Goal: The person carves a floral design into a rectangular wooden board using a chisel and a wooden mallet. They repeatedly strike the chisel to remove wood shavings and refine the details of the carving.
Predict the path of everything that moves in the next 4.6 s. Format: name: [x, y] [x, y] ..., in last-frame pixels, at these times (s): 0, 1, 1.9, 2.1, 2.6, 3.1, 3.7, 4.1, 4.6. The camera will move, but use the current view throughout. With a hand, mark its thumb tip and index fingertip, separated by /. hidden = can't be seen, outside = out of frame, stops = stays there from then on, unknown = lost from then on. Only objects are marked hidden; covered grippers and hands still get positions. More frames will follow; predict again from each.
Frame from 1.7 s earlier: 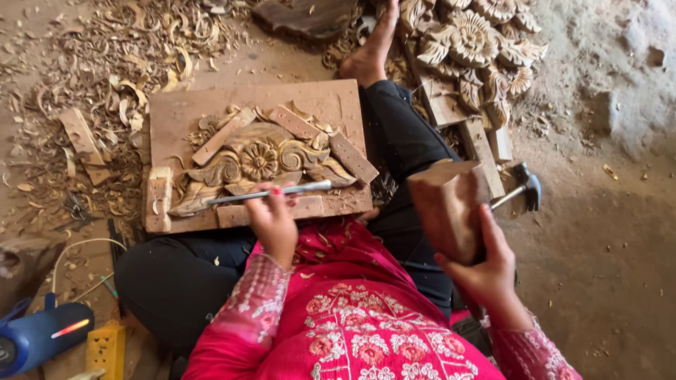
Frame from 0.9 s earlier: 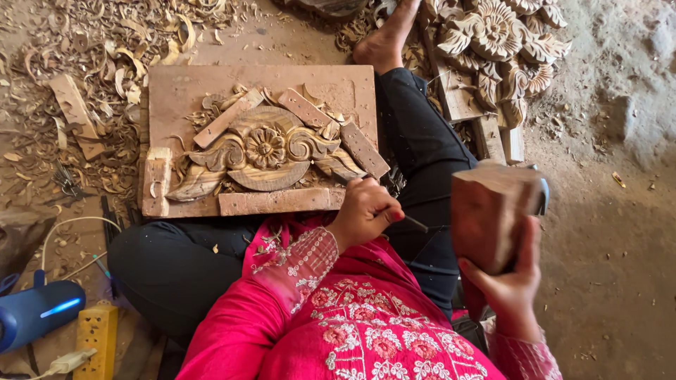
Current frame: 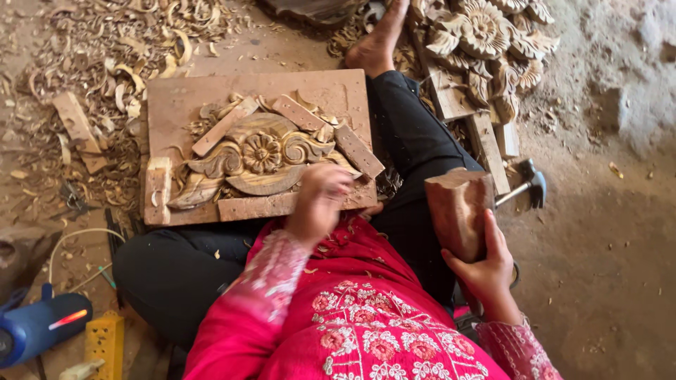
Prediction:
slim metal chisel: [330, 192] [320, 217] hidden hidden [291, 159] [398, 216] [401, 206] [407, 194] [397, 188]
chunky reddish-brown wooden mallet: [462, 218] [457, 215] [370, 287] [371, 252] [386, 186] [483, 212] [539, 223] [544, 219] [494, 200]
left hand: [347, 184]/[348, 182] [332, 209]/[322, 206] [343, 213]/[344, 201] [340, 214]/[344, 203] [297, 150]/[296, 150] [423, 233]/[412, 228] [429, 220]/[416, 216] [428, 202]/[416, 197] [408, 186]/[401, 191]
right hand: [447, 250]/[490, 209] [444, 252]/[481, 210] [383, 327]/[394, 245] [397, 301]/[392, 234] [389, 232]/[404, 169] [463, 239]/[518, 192] [503, 253]/[530, 212] [476, 256]/[514, 209] [476, 246]/[527, 177]

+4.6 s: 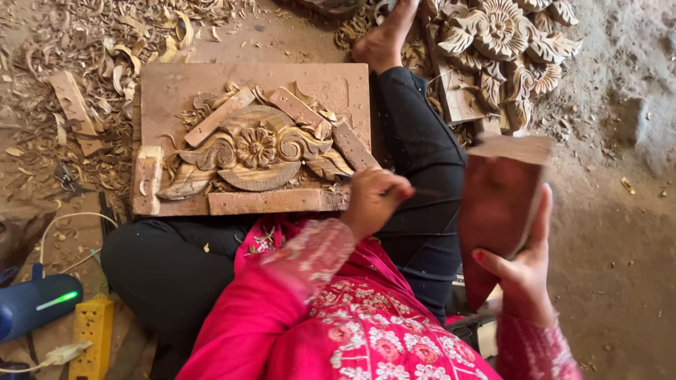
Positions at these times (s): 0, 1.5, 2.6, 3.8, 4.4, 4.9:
slim metal chisel: [399, 189] [350, 224] [322, 112] [388, 112] [401, 122] [397, 124]
chunky reddish-brown wooden mallet: [501, 209] [476, 223] [460, 214] [462, 213] [558, 104] [502, 111]
left hand: [411, 188]/[403, 192] [355, 217]/[352, 208] [337, 127]/[333, 124] [383, 132]/[383, 111] [386, 139]/[387, 126] [382, 146]/[379, 135]
right hand: [478, 256]/[539, 187] [457, 256]/[512, 210] [452, 248]/[499, 203] [454, 248]/[502, 206] [496, 157]/[581, 113] [481, 162]/[546, 116]

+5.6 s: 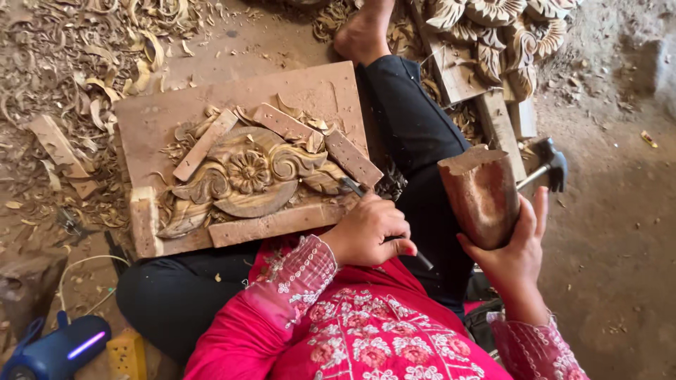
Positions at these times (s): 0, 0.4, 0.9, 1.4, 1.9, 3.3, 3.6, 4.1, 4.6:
slim metal chisel: [388, 223] [384, 222] [386, 222] [370, 210] [321, 159] [383, 190] [302, 130] [310, 139] [363, 122]
chunky reddish-brown wooden mallet: [481, 201] [483, 200] [552, 297] [440, 265] [494, 237] [480, 234] [493, 218] [464, 214] [463, 213]
left hand: [412, 251]/[396, 245] [411, 256]/[393, 244] [412, 249]/[394, 238] [406, 244]/[390, 237] [339, 137]/[344, 139] [405, 193]/[401, 196] [300, 130]/[309, 141] [329, 153]/[328, 149] [367, 138]/[357, 129]
right hand: [461, 236]/[522, 193] [463, 236]/[523, 193] [448, 286]/[493, 229] [444, 302]/[467, 255] [466, 294]/[536, 232] [461, 290]/[517, 224] [466, 257]/[529, 206] [451, 254]/[497, 212] [450, 252]/[497, 211]

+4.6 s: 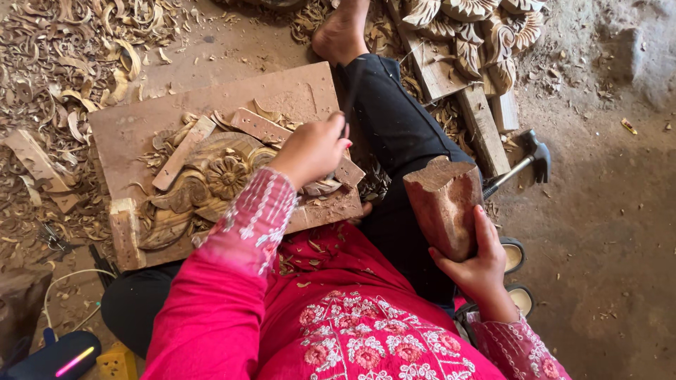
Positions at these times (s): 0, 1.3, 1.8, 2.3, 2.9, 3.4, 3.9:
slim metal chisel: [343, 125] [360, 153] [372, 212] [382, 231] [390, 218] [383, 222] [306, 169]
chunky reddish-brown wooden mallet: [446, 211] [485, 148] [475, 203] [477, 206] [538, 279] [473, 271] [468, 247]
left hand: [348, 141]/[338, 133] [380, 135]/[388, 143] [385, 229]/[381, 228] [411, 255]/[393, 249] [419, 229]/[400, 230] [410, 233]/[392, 231] [370, 202]/[373, 207]
right hand: [436, 251]/[478, 208] [456, 190]/[531, 147] [449, 238]/[511, 207] [451, 240]/[515, 209] [444, 300]/[520, 252] [450, 320]/[477, 276] [450, 307]/[514, 235]

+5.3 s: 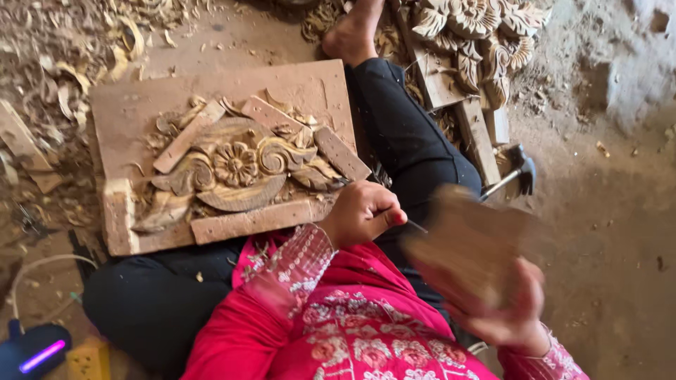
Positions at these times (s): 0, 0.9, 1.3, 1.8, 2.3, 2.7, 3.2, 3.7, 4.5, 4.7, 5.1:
slim metal chisel: [386, 209] [335, 194] [366, 221] [392, 229] [394, 225] [395, 226] [365, 219] [385, 227] [359, 242] [370, 246] [372, 232]
chunky reddish-brown wooden mallet: [470, 255] [464, 219] [467, 221] [474, 222] [495, 234] [500, 266] [430, 247] [485, 245] [475, 251] [486, 250] [478, 249]
left hand: [401, 221]/[387, 220] [354, 189]/[357, 186] [374, 218]/[382, 215] [419, 246]/[410, 239] [421, 245]/[413, 235] [419, 242]/[411, 234] [399, 251]/[395, 243] [414, 257]/[404, 247] [389, 266]/[374, 259] [396, 271]/[382, 261] [393, 234]/[374, 241]
right hand: [451, 299]/[513, 241] [445, 255]/[496, 217] [447, 253]/[501, 215] [450, 253]/[507, 217] [463, 270]/[534, 226] [454, 313]/[516, 251] [423, 301]/[462, 240] [460, 286]/[523, 234] [461, 293]/[508, 234] [467, 282]/[520, 232] [460, 288]/[514, 231]

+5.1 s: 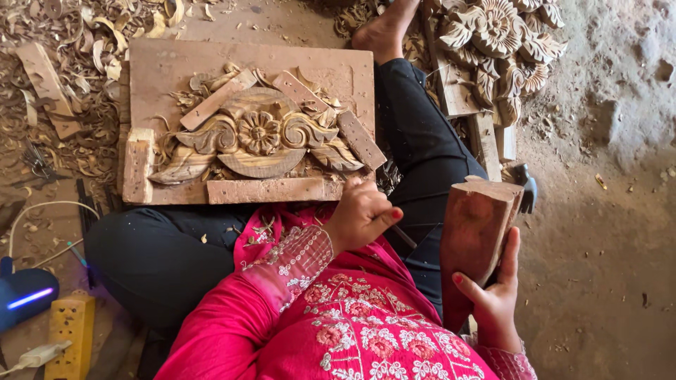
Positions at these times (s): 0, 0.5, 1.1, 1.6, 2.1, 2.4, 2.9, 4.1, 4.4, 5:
slim metal chisel: [380, 212] [380, 204] [367, 202] [300, 185] [350, 208] [335, 208] [255, 204] [251, 190] [251, 190] [240, 191]
chunky reddish-brown wooden mallet: [477, 243] [498, 247] [431, 246] [435, 214] [444, 209] [416, 197] [354, 183] [473, 233] [466, 237] [326, 169]
left hand: [402, 214]/[380, 221] [396, 199]/[373, 214] [394, 214]/[373, 222] [351, 194]/[327, 166] [370, 224]/[367, 217] [341, 218]/[359, 203] [280, 204]/[272, 215] [268, 181]/[262, 202] [269, 183]/[259, 206] [246, 170]/[246, 168]
right hand: [457, 277]/[513, 229] [465, 297]/[541, 240] [426, 300]/[482, 249] [422, 260]/[473, 207] [426, 250]/[479, 198] [406, 240]/[449, 182] [356, 222]/[384, 165] [354, 258]/[383, 180] [347, 269]/[369, 194] [341, 206]/[349, 142]

